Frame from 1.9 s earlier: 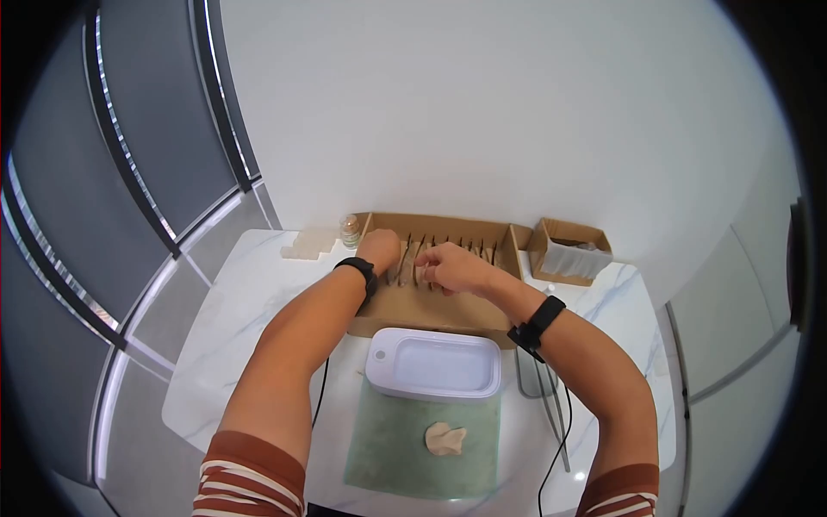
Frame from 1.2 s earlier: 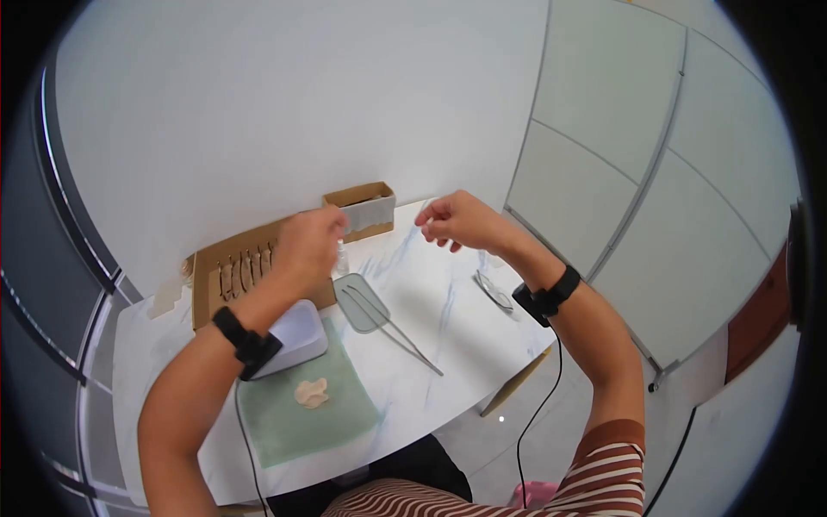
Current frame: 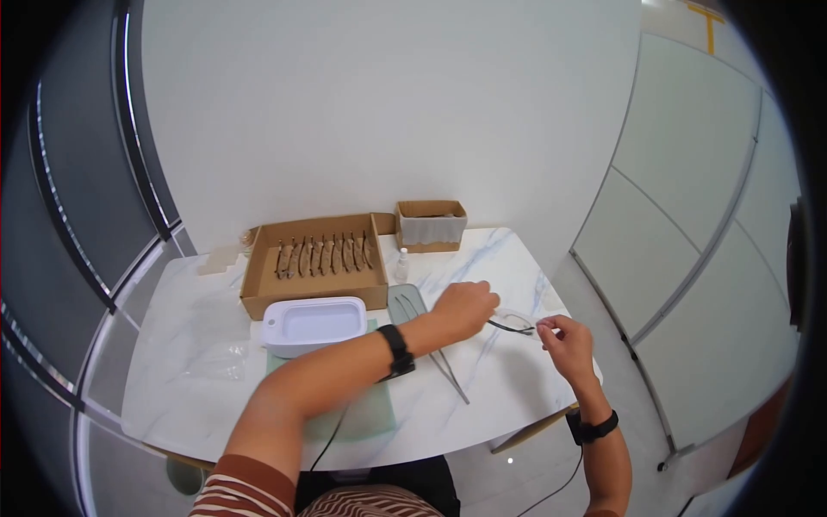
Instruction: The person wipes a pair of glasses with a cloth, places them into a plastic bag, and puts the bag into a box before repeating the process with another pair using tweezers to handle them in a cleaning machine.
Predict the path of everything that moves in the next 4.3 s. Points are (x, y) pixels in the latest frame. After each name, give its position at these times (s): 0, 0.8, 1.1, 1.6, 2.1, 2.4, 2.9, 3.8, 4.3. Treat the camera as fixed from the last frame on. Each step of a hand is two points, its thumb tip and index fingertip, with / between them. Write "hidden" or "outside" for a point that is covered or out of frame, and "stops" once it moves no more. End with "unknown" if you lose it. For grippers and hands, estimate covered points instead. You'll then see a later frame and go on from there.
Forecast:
black-framed glasses: (512, 324) (288, 378) (296, 375) (302, 376) (303, 378) (296, 377) (293, 369) (288, 360) (308, 340)
clear plastic bag: (513, 322) (289, 372) (297, 370) (300, 371) (298, 373) (292, 372) (287, 367) (275, 356) (206, 330)
left hand: (490, 312)/(485, 310) (268, 379)/(269, 377) (273, 374)/(273, 373) (280, 376)/(280, 373) (279, 380)/(279, 379) (271, 372)/(269, 368) (260, 365)/(263, 360) (247, 350)/(252, 345) (183, 334)/(184, 330)
right hand: (540, 329)/(539, 325) (331, 374)/(328, 361) (334, 376)/(334, 370) (338, 368)/(329, 362) (333, 373)/(328, 365) (332, 374)/(325, 364) (329, 373)/(321, 360) (323, 362)/(323, 359) (331, 334)/(333, 332)

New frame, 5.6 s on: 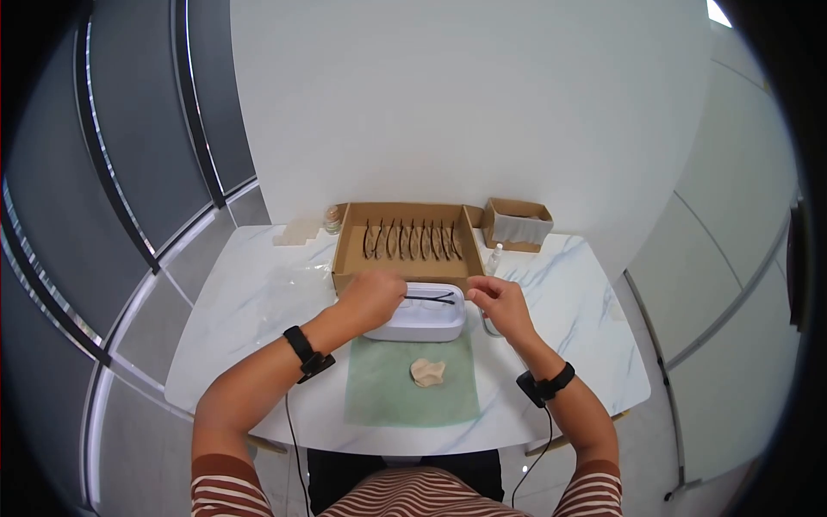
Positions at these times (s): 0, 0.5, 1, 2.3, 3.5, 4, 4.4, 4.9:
long metal tweezers: (513, 338) (513, 338) (513, 338) (513, 338) (513, 338) (509, 330) (520, 305) (483, 299)
left hand: (399, 296)/(398, 294) (405, 290)/(400, 285) (306, 199)/(283, 233) (350, 323)/(364, 297) (334, 244)/(318, 277) (331, 243)/(314, 269) (338, 245)/(319, 271) (352, 253)/(331, 268)
right hand: (468, 292)/(468, 285) (470, 297)/(468, 290) (520, 238)/(512, 231) (457, 334)/(452, 321) (531, 318)/(546, 328) (505, 347)/(520, 322) (530, 329)/(536, 314) (500, 311)/(490, 296)

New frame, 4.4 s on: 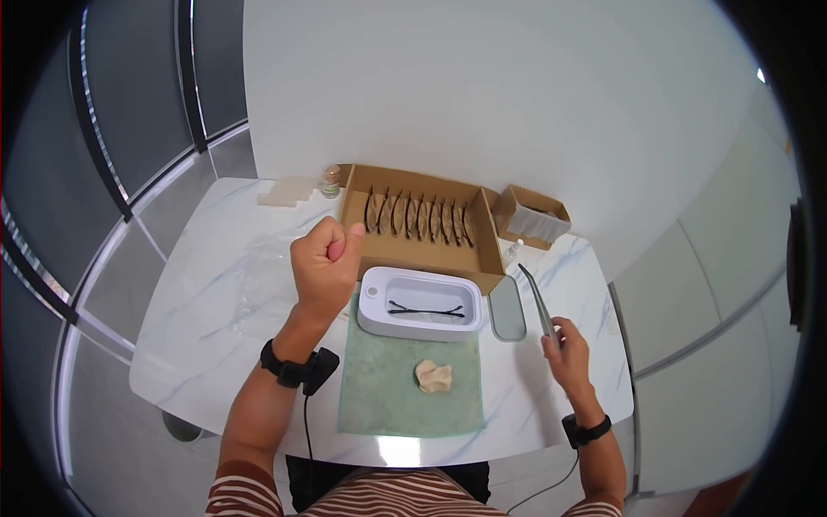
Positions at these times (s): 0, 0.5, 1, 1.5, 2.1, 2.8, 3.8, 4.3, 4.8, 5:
long metal tweezers: (544, 317) (527, 321) (524, 320) (524, 303) (526, 303) (512, 315) (518, 320) (518, 307) (515, 321) (517, 315)
left hand: (356, 224)/(327, 257) (370, 236)/(341, 252) (383, 325)/(392, 263) (382, 325)/(391, 268) (384, 304)/(384, 256) (375, 320)/(385, 271) stops
right hand: (544, 339)/(552, 324) (531, 325)/(523, 308) (523, 328)/(512, 314) (511, 313)/(503, 294) (511, 308)/(502, 291) (504, 325)/(493, 307) (511, 328)/(504, 310) (508, 315)/(501, 293) (509, 329)/(499, 311) (509, 324)/(500, 306)

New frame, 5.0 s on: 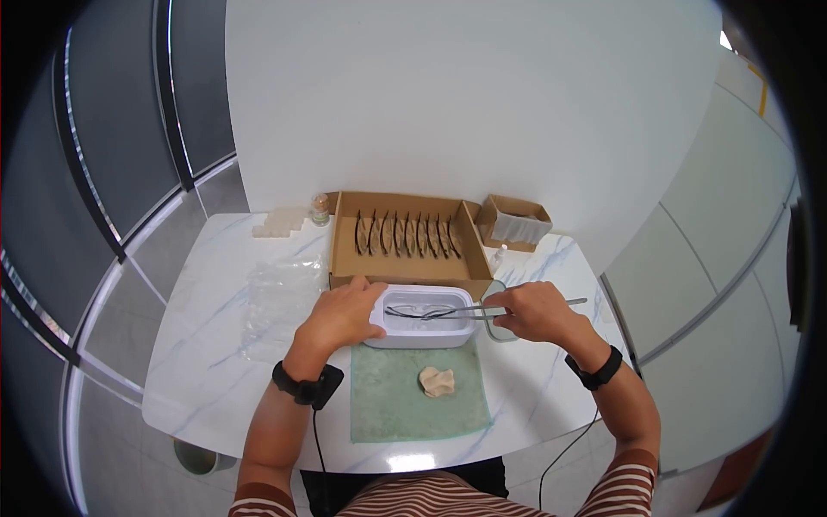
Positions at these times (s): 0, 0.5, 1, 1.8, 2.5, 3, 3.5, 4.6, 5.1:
right hand: (501, 323)/(490, 307) (502, 320)/(491, 304) (495, 315)/(486, 299) (502, 316)/(479, 303) (514, 325)/(501, 306) (503, 314)/(491, 295) (515, 316)/(501, 304) (503, 316)/(490, 300) (503, 303)/(491, 291)

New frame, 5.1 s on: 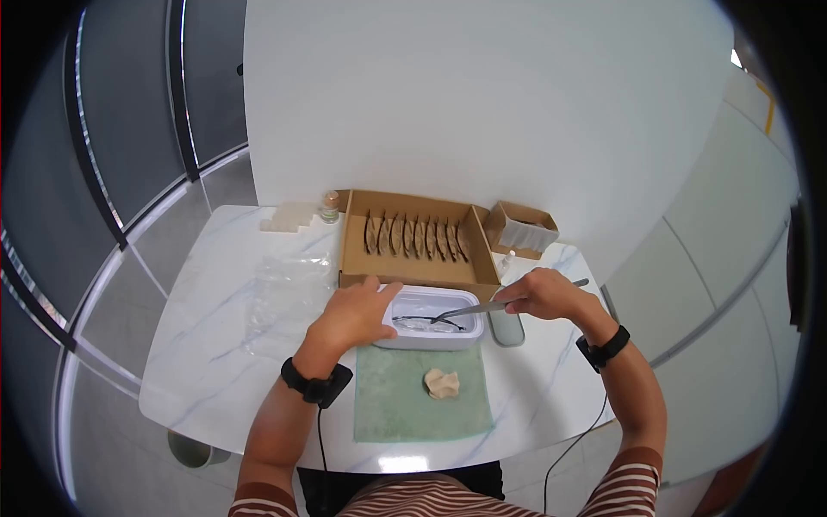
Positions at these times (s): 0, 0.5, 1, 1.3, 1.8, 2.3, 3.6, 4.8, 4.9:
long metal tweezers: (510, 301) (517, 284) (511, 293) (508, 296) (506, 292) (506, 295) (510, 298) (510, 294) (511, 291)

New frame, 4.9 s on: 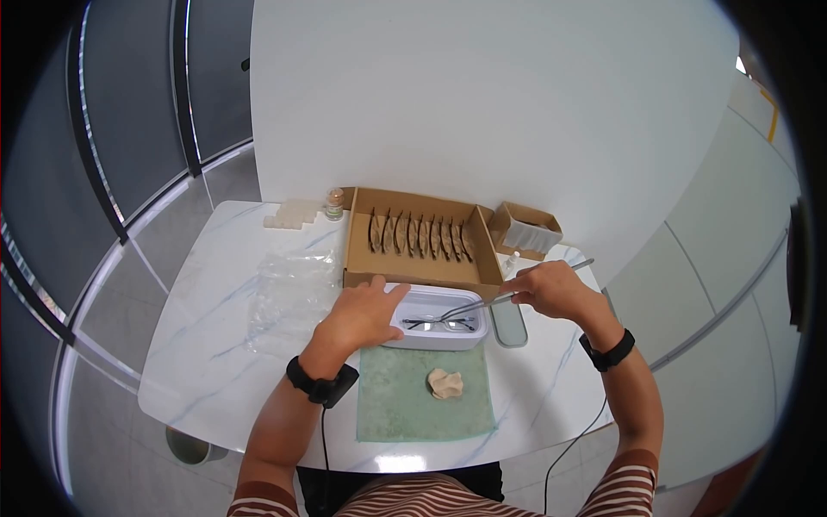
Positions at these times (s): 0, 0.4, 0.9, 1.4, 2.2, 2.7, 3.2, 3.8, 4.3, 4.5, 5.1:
long metal tweezers: (516, 292) (519, 284) (525, 318) (520, 313) (520, 303) (516, 305) (517, 305) (516, 306) (520, 310) (523, 309) (510, 303)
right hand: (516, 301)/(505, 290) (518, 297)/(509, 282) (526, 330)/(514, 310) (523, 326)/(511, 310) (523, 317)/(514, 298) (514, 316)/(504, 299) (515, 318)/(503, 306) (512, 315)/(504, 303) (516, 321)/(509, 306) (521, 321)/(514, 304) (509, 315)/(500, 300)

